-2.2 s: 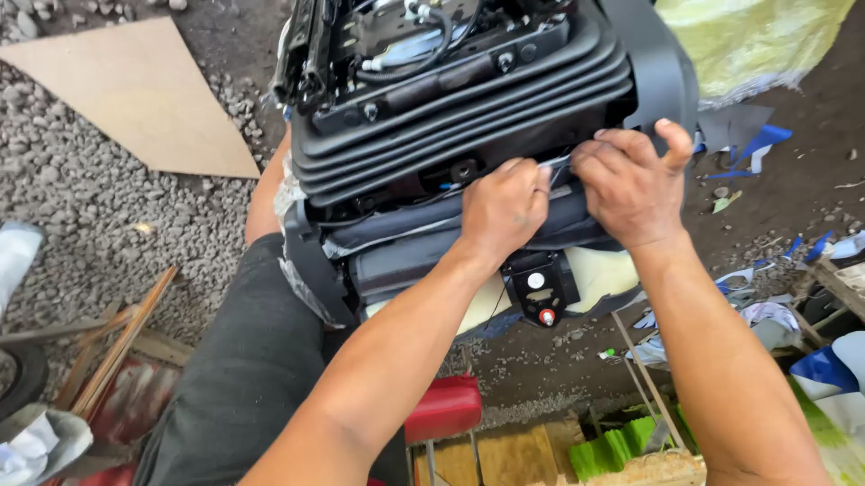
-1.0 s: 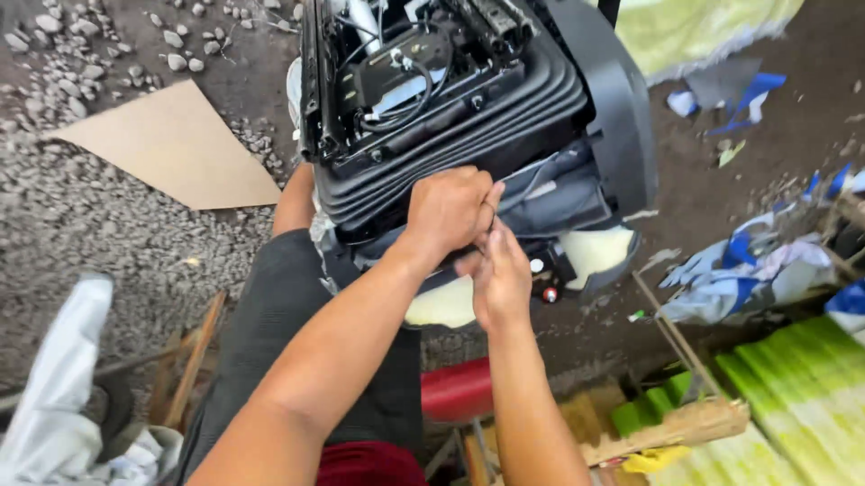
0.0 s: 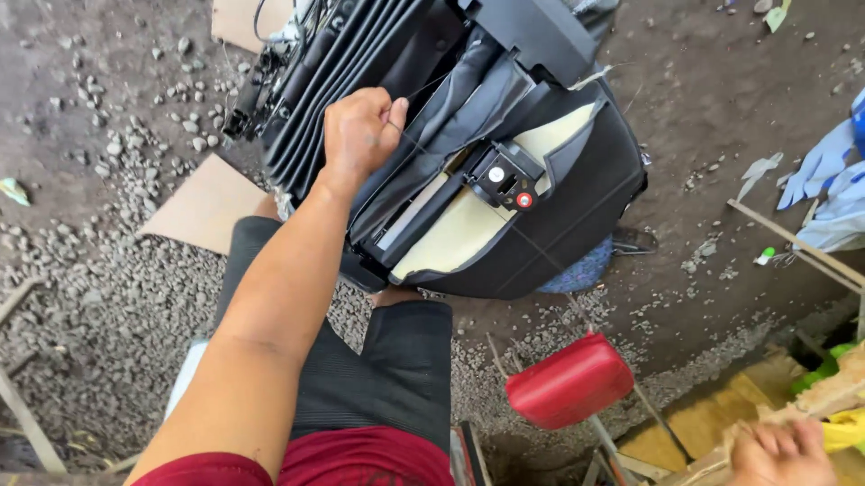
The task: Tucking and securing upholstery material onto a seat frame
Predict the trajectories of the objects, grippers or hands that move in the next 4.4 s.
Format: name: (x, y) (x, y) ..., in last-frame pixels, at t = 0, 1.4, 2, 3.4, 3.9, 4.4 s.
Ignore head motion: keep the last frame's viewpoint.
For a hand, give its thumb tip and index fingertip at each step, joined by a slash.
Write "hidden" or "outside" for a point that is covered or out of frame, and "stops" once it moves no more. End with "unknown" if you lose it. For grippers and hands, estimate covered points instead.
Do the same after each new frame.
curved needle with black thread: hidden (416, 91) (530, 217) (448, 68) (451, 68) (462, 84)
gray upholstery seat cover: (426, 142) (388, 176) (426, 152) (408, 127) (410, 121) (419, 125)
left hand: (398, 103)/(382, 123) (388, 118)/(398, 126) (392, 96)/(381, 131) (372, 130)/(364, 146) stops
right hand: (798, 424)/(816, 413) (419, 100)/(435, 94) (541, 232)/(530, 220) (451, 70)/(457, 73) (458, 76)/(462, 78) (463, 82)/(468, 85)

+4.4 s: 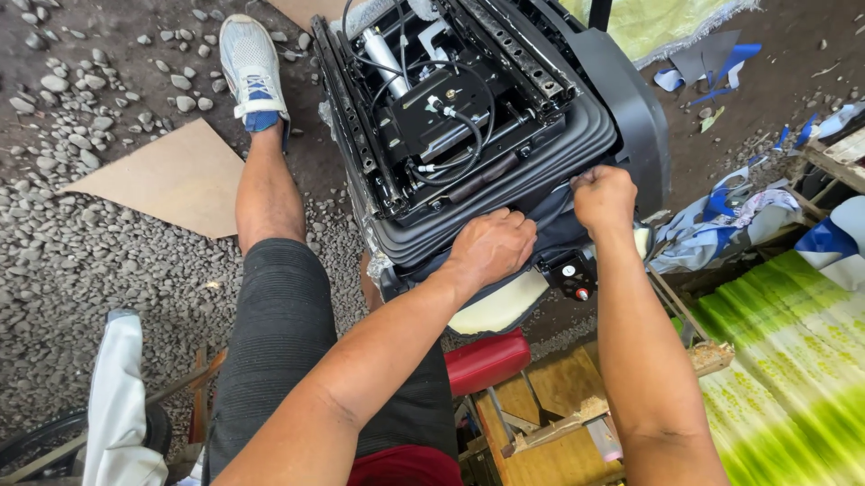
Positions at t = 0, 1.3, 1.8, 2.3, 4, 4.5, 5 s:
curved needle with black thread: (576, 182) hidden (591, 166) (580, 164) hidden hidden hidden
gray upholstery seat cover: (547, 220) (553, 238) (555, 236) (560, 227) (598, 274) (616, 221) (602, 219)
left hand: (534, 235)/(519, 238) (540, 227)/(530, 228) (544, 231)/(534, 233) (572, 226)/(568, 214) (652, 244)/(663, 229) (610, 261)/(596, 244) (602, 201)/(585, 203)
right hand: (580, 183)/(581, 185) (581, 170)/(591, 171) (594, 170)/(597, 180) (588, 162)/(580, 168) outside unknown

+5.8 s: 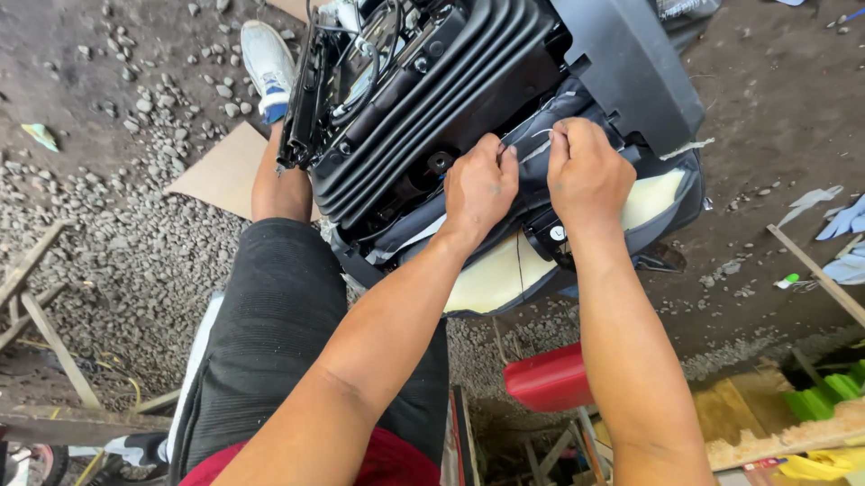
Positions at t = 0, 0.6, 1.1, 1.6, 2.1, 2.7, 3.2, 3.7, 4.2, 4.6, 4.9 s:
curved needle with black thread: (543, 132) (542, 133) (545, 137) (548, 136) (547, 137) (543, 135) (541, 137) (537, 131) (547, 136) (524, 165) (539, 152)
gray upholstery seat cover: (530, 175) (532, 176) (532, 178) (537, 176) (533, 177) (531, 174) (526, 172) (529, 168) (507, 185) stops
left hand: (512, 152)/(502, 164) (516, 156)/(503, 167) (515, 161)/(507, 165) (515, 160)/(510, 162) (513, 160)/(510, 161) (507, 161)/(507, 157) (506, 158)/(505, 155) (506, 159)/(507, 156) (425, 224)/(442, 175) outside unknown
right hand: (557, 128)/(560, 129) (552, 126)/(556, 137) (551, 131)/(555, 139) (553, 132)/(558, 136) (555, 136)/(559, 141) (550, 136)/(557, 137) (542, 145)/(545, 134) (547, 128)/(548, 132) (582, 148)/(586, 124) (522, 168)/(532, 159) (538, 158)/(542, 167)

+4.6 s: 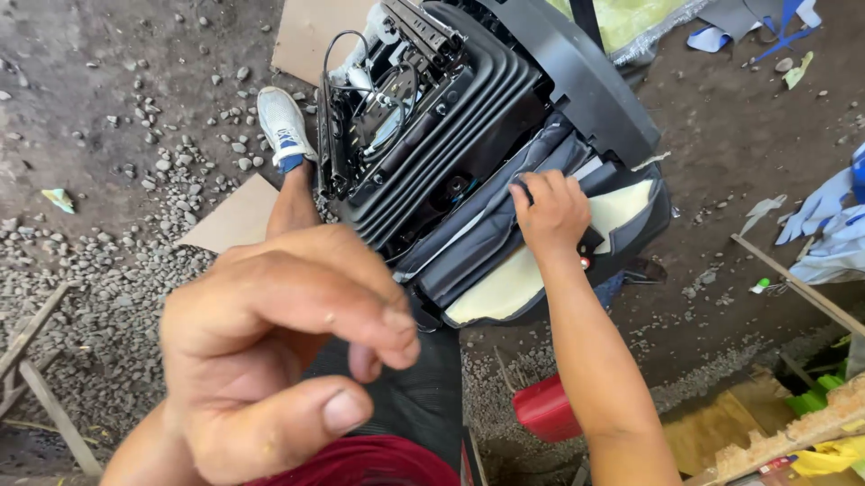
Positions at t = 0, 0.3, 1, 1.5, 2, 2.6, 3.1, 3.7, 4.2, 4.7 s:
gray upholstery seat cover: (484, 216) (484, 216) (484, 216) (546, 173) (534, 177) stops
left hand: (353, 399)/(385, 332) (500, 429)/(556, 323) (570, 254)/(587, 239) (541, 176)/(539, 166) (529, 170)/(518, 172) (526, 167)/(521, 165) (530, 171)/(514, 176) (516, 163)/(508, 164) (527, 174)/(515, 172) (512, 167)/(511, 162)

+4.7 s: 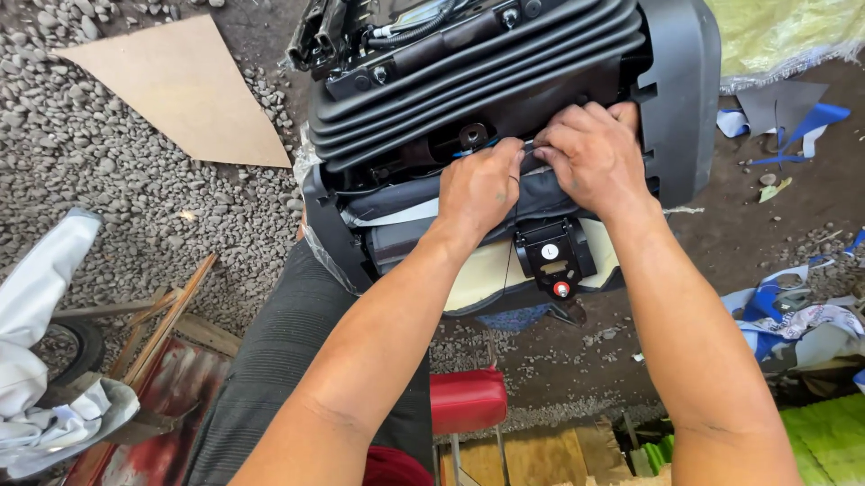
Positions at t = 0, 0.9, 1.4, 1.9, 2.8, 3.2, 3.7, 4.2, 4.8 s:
curved needle with black thread: hidden (499, 390) hidden hidden (556, 135) (556, 138) (551, 134) (554, 133) (547, 132)
gray upholstery seat cover: (531, 189) (561, 224) (552, 218) (530, 183) (500, 149) (497, 145) (499, 148) (502, 149) (490, 147)
left hand: (519, 158)/(519, 151) (536, 178)/(539, 168) (527, 173)/(528, 165) (524, 173)/(527, 150) (510, 162)/(513, 146) (506, 163)/(510, 152) (502, 173)/(503, 169) (500, 177)/(500, 173) (497, 181)/(495, 181)
right hand: (537, 154)/(545, 147) (501, 394)/(497, 390) outside outside/(790, 478) (549, 130)/(559, 136) (550, 130)/(558, 136) (552, 135)/(556, 143) (558, 130)/(555, 135) (556, 129)/(564, 152)

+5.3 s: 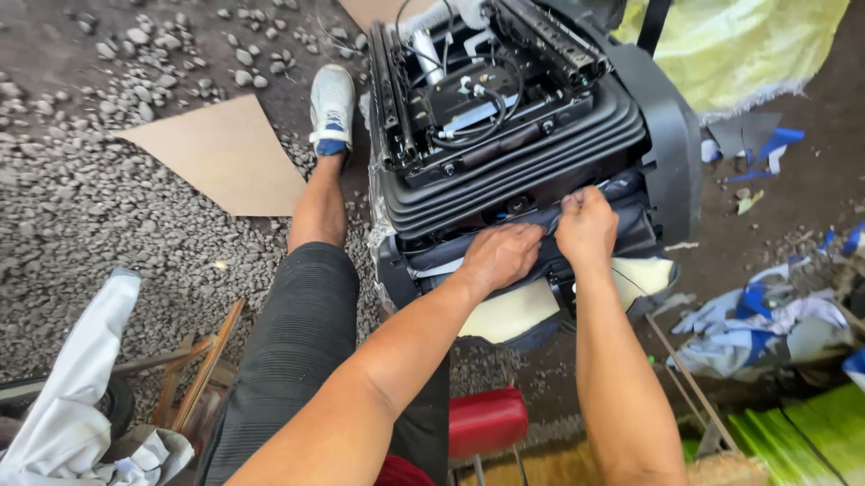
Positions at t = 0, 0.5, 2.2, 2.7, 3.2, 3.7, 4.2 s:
curved needle with black thread: (568, 200) hidden hidden hidden hidden (560, 311) hidden
gray upholstery seat cover: (547, 236) (582, 281) (544, 259) (596, 246) (565, 228) (538, 235) (558, 214)
left hand: (539, 244)/(539, 238) (536, 311)/(554, 300) (608, 274)/(613, 263) (608, 285)/(588, 275) (581, 242)/(575, 236) (611, 401)/(606, 398) (557, 220)/(558, 210)
right hand: (568, 199)/(571, 206) (631, 207)/(636, 198) unknown

